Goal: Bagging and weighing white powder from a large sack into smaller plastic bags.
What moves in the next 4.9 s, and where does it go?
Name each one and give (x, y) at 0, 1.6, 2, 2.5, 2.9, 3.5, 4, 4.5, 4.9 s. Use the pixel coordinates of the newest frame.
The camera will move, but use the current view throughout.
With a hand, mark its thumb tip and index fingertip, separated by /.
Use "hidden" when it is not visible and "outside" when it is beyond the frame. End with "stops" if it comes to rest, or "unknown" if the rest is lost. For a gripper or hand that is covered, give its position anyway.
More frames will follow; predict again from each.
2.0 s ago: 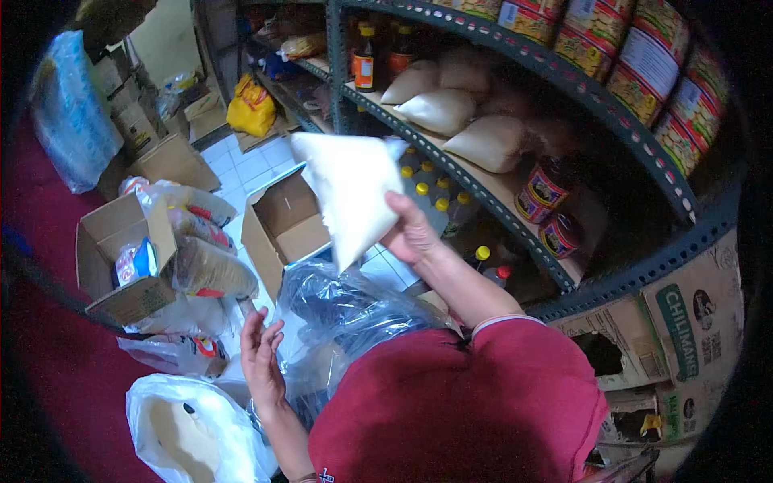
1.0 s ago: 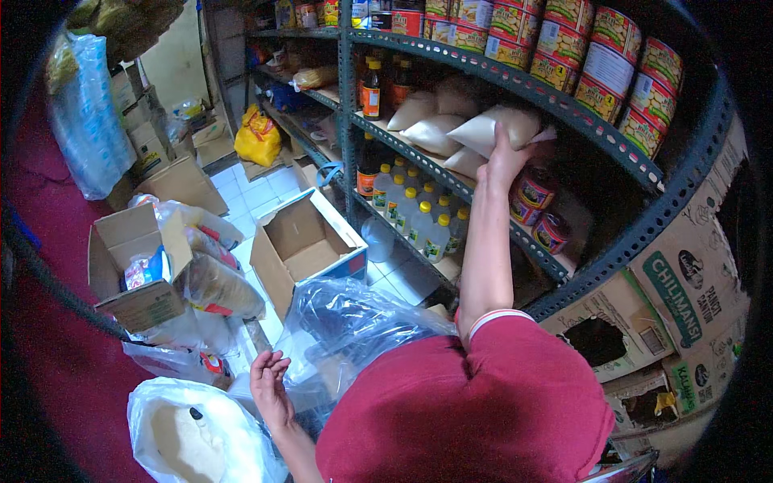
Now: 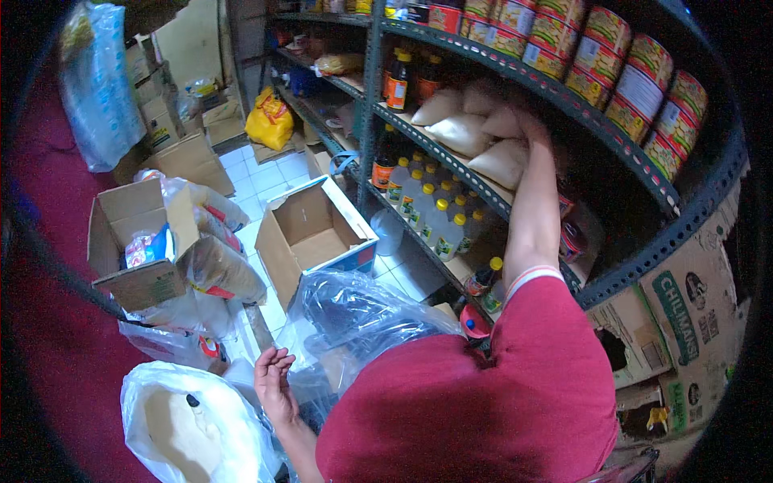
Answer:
small clear plastic bag: hidden (171, 250) (169, 245) (166, 236) (160, 234) (260, 361) (268, 367) (260, 372) (254, 362)
left hand: (270, 367)/(271, 350) (281, 392)/(279, 383) (282, 377)/(282, 369) (279, 374)/(280, 367) (279, 368)/(255, 363) (219, 387)/(220, 381) (222, 436)/(220, 432) (262, 376)/(256, 373) (274, 376)/(264, 378)
right hand: (524, 112)/(533, 103) (175, 245)/(175, 247) (168, 238)/(169, 236) (160, 204)/(160, 201) (176, 224)/(170, 224) (261, 319)/(252, 318) (249, 298)/(253, 294) (260, 357)/(262, 347) (253, 345)/(247, 339)

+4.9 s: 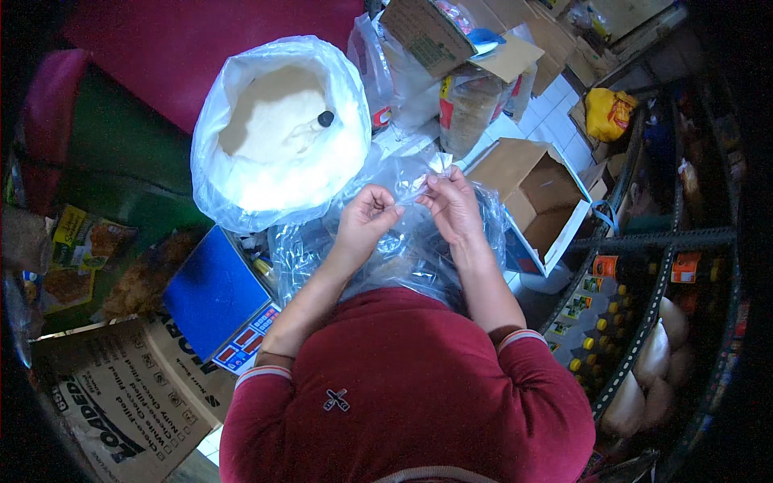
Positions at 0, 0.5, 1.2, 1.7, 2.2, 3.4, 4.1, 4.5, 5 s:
small clear plastic bag: (408, 184) (396, 194) (385, 197) (391, 194) (376, 199) (282, 270) (300, 253) (299, 246) (294, 243)
clear bottle scoop with black cap: (307, 132) (307, 132) (307, 132) (307, 132) (307, 132) (294, 141) (291, 104) (286, 110) (273, 134)
left hand: (399, 211)/(393, 199) (400, 205)/(395, 197) (379, 194)/(369, 191) (359, 183)/(365, 180) (358, 174)/(366, 174) (235, 287)/(237, 259) (261, 272)/(265, 247) (257, 267)/(261, 241) (254, 264)/(254, 237)
right hand: (430, 179)/(432, 170) (406, 190)/(409, 175) (397, 191)/(400, 187) (426, 178)/(430, 169) (401, 198)/(403, 157) (315, 136)/(314, 127) (290, 99)/(291, 93) (287, 110)/(283, 103) (290, 132)/(279, 124)

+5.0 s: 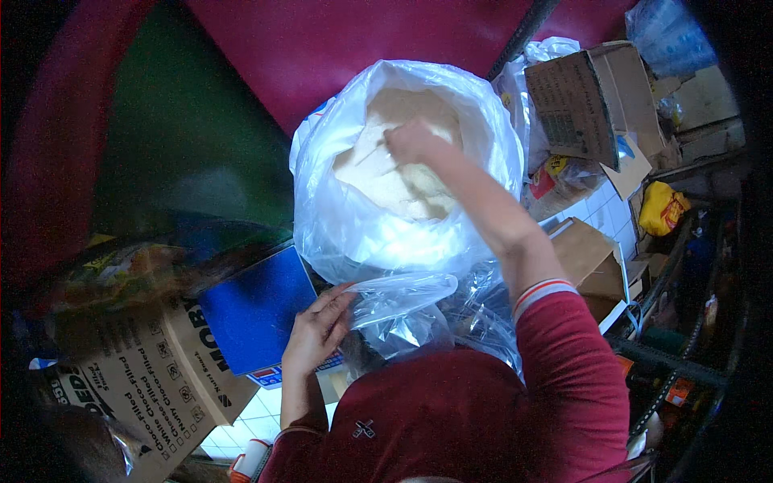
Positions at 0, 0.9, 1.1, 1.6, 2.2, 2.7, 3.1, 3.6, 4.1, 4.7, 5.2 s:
small clear plastic bag: (399, 312) (419, 238) (425, 215) (431, 200) (361, 233) (349, 261) (347, 265) (361, 253) (373, 225) (383, 200) (356, 224)
clear bottle scoop with black cap: (377, 157) (427, 128) (449, 126) (446, 163) (420, 157) (425, 152) (411, 144) (365, 173) (402, 143) (405, 160) (415, 141)
left hand: (344, 319)/(353, 293) (390, 232)/(384, 206) (397, 190)/(397, 183) (438, 195)/(430, 142) (354, 264)/(344, 190) (326, 313)/(307, 236) (322, 312)/(299, 242) (349, 307)/(329, 229) (368, 263)/(338, 181) (380, 202)/(358, 144) (350, 248)/(339, 184)
right hand: (395, 160)/(383, 144) (466, 151)/(458, 122) (493, 156)/(484, 123) (474, 184)/(465, 156) (475, 113)/(452, 94) (437, 146)/(434, 135) (421, 142)/(414, 133) (386, 179)/(380, 169) (441, 162)/(432, 137) (440, 164)/(427, 144) (446, 123)/(445, 113)

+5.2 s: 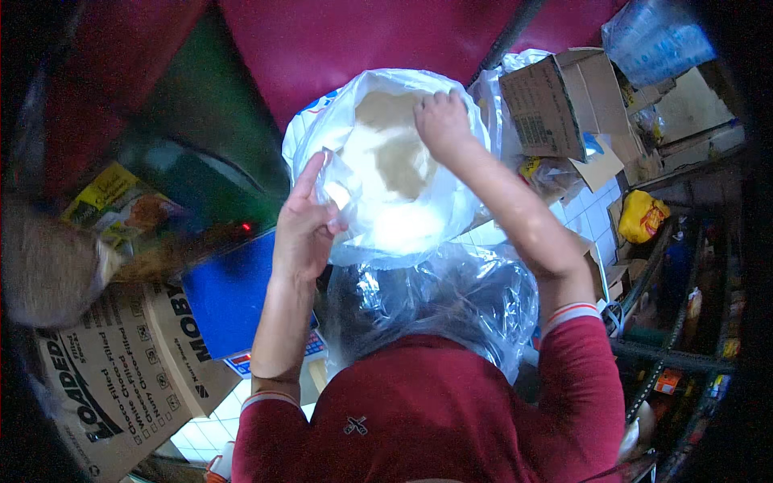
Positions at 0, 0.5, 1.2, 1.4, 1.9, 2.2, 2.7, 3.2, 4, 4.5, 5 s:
small clear plastic bag: (339, 193) (334, 196) (359, 178) (359, 178) (367, 171) (342, 190) (350, 200) (345, 183) (351, 181) (341, 181) (331, 193)
clear bottle scoop with black cap: (396, 135) (364, 129) (377, 145) (393, 139) (377, 150) (381, 137) (389, 131) (347, 159) (398, 135) (388, 127) (379, 149)
left hand: (333, 211)/(327, 160) (327, 224)/(313, 169) (351, 206)/(335, 144) (352, 199)/(334, 145) (358, 181)/(345, 128) (336, 203)/(323, 149) (337, 223)/(327, 171) (337, 210)/(323, 153) (353, 175)/(343, 118) (335, 196)/(323, 135) (311, 229)/(296, 157)
right hand: (424, 119)/(424, 111) (370, 124)/(370, 121) (401, 164)/(395, 147) (427, 157)/(419, 136) (414, 155)/(398, 136) (428, 122)/(407, 105) (396, 115)/(398, 110) (352, 163)/(345, 146) (443, 151)/(429, 123) (431, 105)/(425, 98) (396, 146)/(393, 141)

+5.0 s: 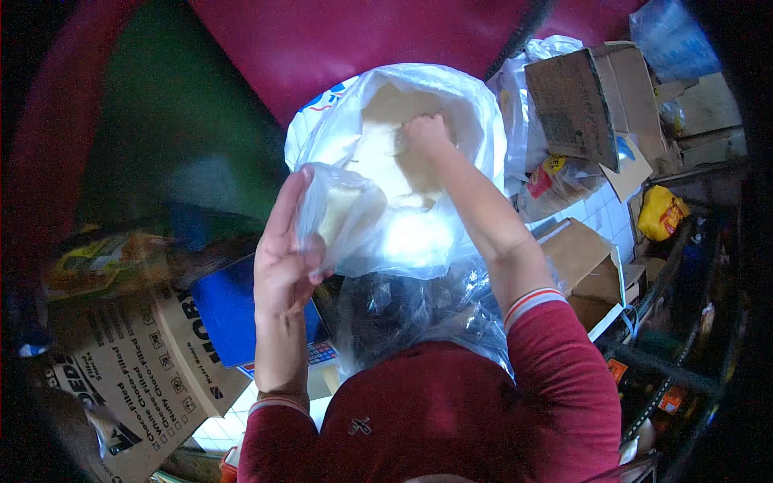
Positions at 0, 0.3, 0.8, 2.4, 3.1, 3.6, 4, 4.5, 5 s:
small clear plastic bag: (339, 217) (338, 218) (350, 205) (339, 224) (359, 192) (359, 192) (358, 201) (290, 322) (220, 336)
clear bottle scoop with black cap: (395, 142) (366, 154) (395, 138) (358, 163) (419, 122) (376, 158) (425, 126) (434, 163) (411, 181)
left hand: (318, 262)/(298, 173) (314, 271)/(291, 183) (340, 227)/(314, 152) (321, 273)/(292, 194) (347, 221)/(324, 139) (354, 214)/(333, 143) (342, 226)/(323, 152) (257, 358)/(221, 261) (198, 365)/(154, 320)
right hand: (414, 139)/(410, 133) (382, 155)/(378, 147) (425, 158)/(421, 134) (375, 174)/(371, 157) (456, 148)/(449, 117) (416, 156)/(406, 138) (485, 116)/(460, 80) (454, 171)/(445, 130) outside

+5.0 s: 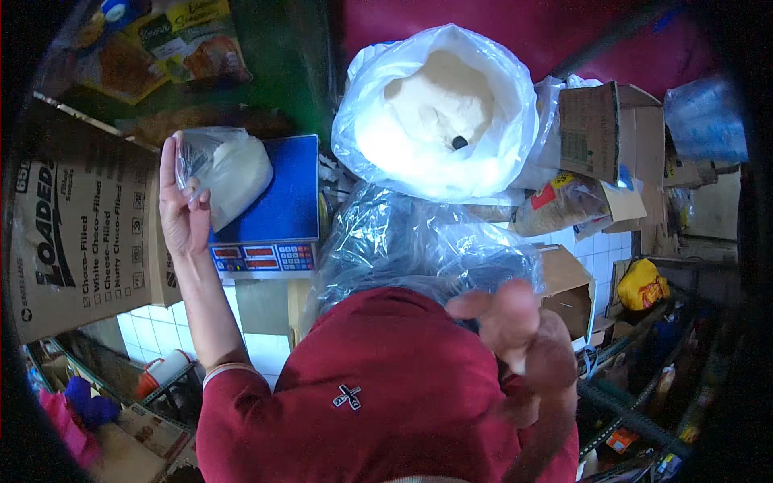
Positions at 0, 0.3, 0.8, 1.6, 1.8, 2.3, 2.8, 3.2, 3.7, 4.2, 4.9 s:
small clear plastic bag: (227, 175) (228, 188) (229, 190) (239, 188) (241, 186) (230, 178) (232, 174) (226, 182) stops
clear bottle scoop with black cap: (443, 130) (443, 130) (443, 130) (443, 130) (443, 130) (443, 130) (443, 130) (443, 130) (446, 127) (459, 117) (443, 125)
left hand: (192, 189)/(171, 138) (190, 202)/(167, 161) (197, 224)/(174, 183) (198, 231)/(180, 188) (198, 231)/(181, 188) (202, 222)/(182, 183) (194, 216)/(174, 173) (195, 216)/(172, 181) (188, 202)/(173, 178) (174, 203)/(159, 185) (180, 214)/(155, 196)
right hand: (510, 428)/(525, 459) (462, 428)/(472, 414) (431, 462)/(452, 477) (242, 159)/(248, 152) (239, 159)/(244, 153) (184, 128)/(198, 117) (223, 121)/(230, 120) (415, 97)/(425, 101) (461, 142)/(461, 127) (479, 112)/(471, 97) (462, 125)/(464, 103)

